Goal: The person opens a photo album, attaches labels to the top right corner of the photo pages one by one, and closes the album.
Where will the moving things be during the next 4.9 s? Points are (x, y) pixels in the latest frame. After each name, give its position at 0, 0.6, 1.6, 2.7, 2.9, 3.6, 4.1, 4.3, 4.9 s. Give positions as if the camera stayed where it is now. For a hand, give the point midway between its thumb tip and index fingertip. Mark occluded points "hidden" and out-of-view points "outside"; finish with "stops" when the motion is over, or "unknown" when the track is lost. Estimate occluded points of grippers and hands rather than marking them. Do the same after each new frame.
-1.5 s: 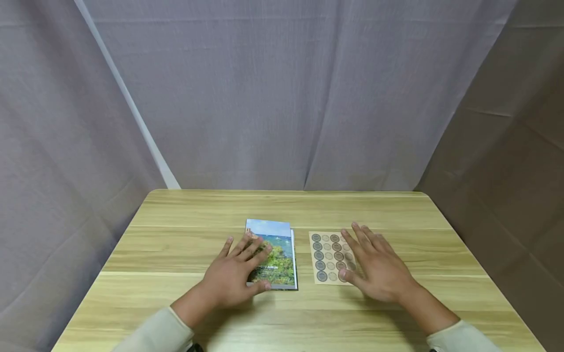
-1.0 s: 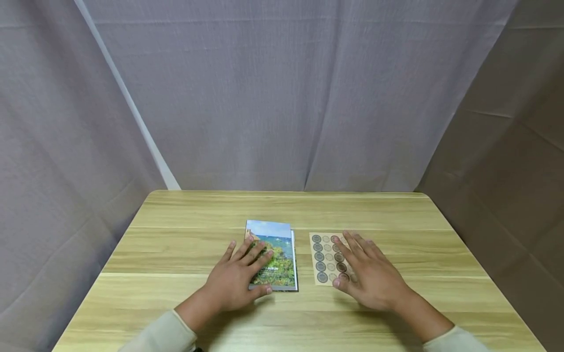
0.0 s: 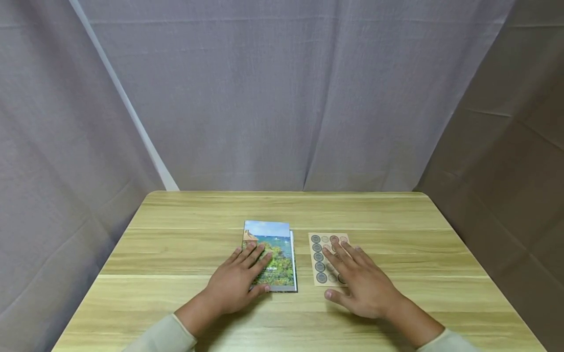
photo album: (270, 257) (269, 256) (269, 255) (266, 257) (266, 257) (265, 257) (264, 257) (262, 257) (256, 255)
left hand: (280, 269) (277, 265) (273, 262) (255, 258) (253, 258) (252, 258) (245, 258) (243, 259) (230, 257)
right hand: (334, 268) (328, 275) (302, 291) (298, 296) (297, 296) (291, 300) unknown

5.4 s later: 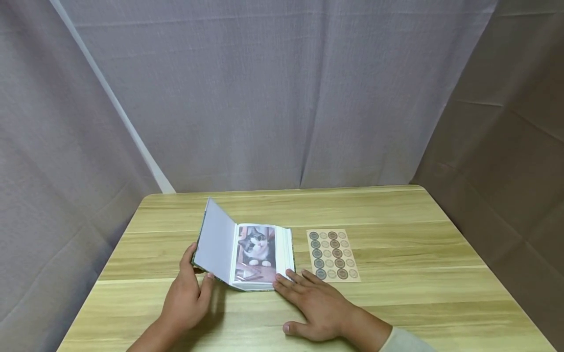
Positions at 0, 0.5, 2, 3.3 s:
left hand: (213, 257) (196, 256) (208, 272) (263, 261)

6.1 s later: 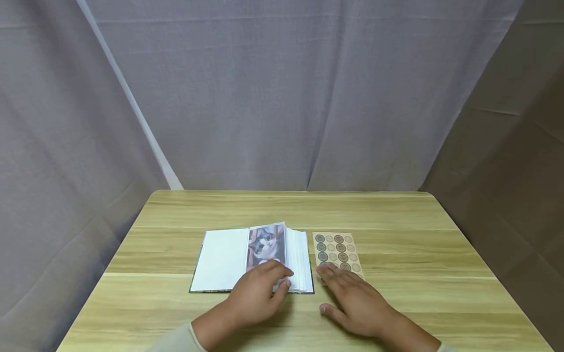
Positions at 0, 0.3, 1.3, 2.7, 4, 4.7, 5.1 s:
left hand: (300, 278) (311, 286) (325, 292) (337, 283) (337, 280) (335, 274) (338, 274)
right hand: (329, 285) (334, 280) (345, 268) (349, 265) stops

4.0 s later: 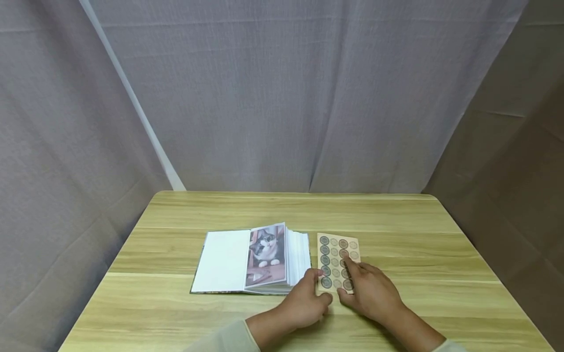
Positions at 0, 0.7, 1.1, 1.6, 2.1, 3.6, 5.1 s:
right hand: (350, 270) (351, 269) (350, 270) (352, 272) (352, 279) stops

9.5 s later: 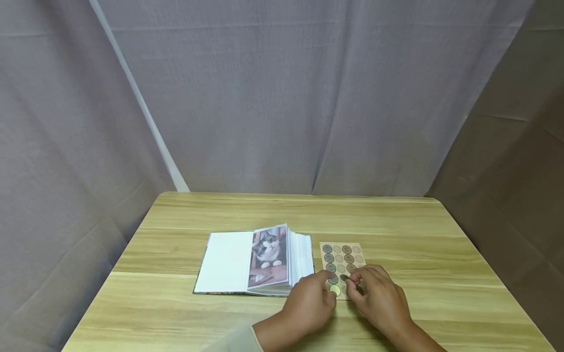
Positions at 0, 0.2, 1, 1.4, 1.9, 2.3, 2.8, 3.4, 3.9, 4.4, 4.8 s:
round dark sticker: (345, 278) (343, 276) (342, 271) (342, 271) (341, 270) (337, 266) (329, 259) (321, 255) (319, 249) (312, 245) (309, 243)
left hand: (342, 282) (343, 286) (316, 273) (298, 270) (297, 278) (300, 285) (301, 292) unknown
right hand: (361, 281) (359, 279) (356, 273) (356, 274) (355, 274) (350, 269) (343, 261) (335, 254) (330, 248) (326, 244) (323, 242)

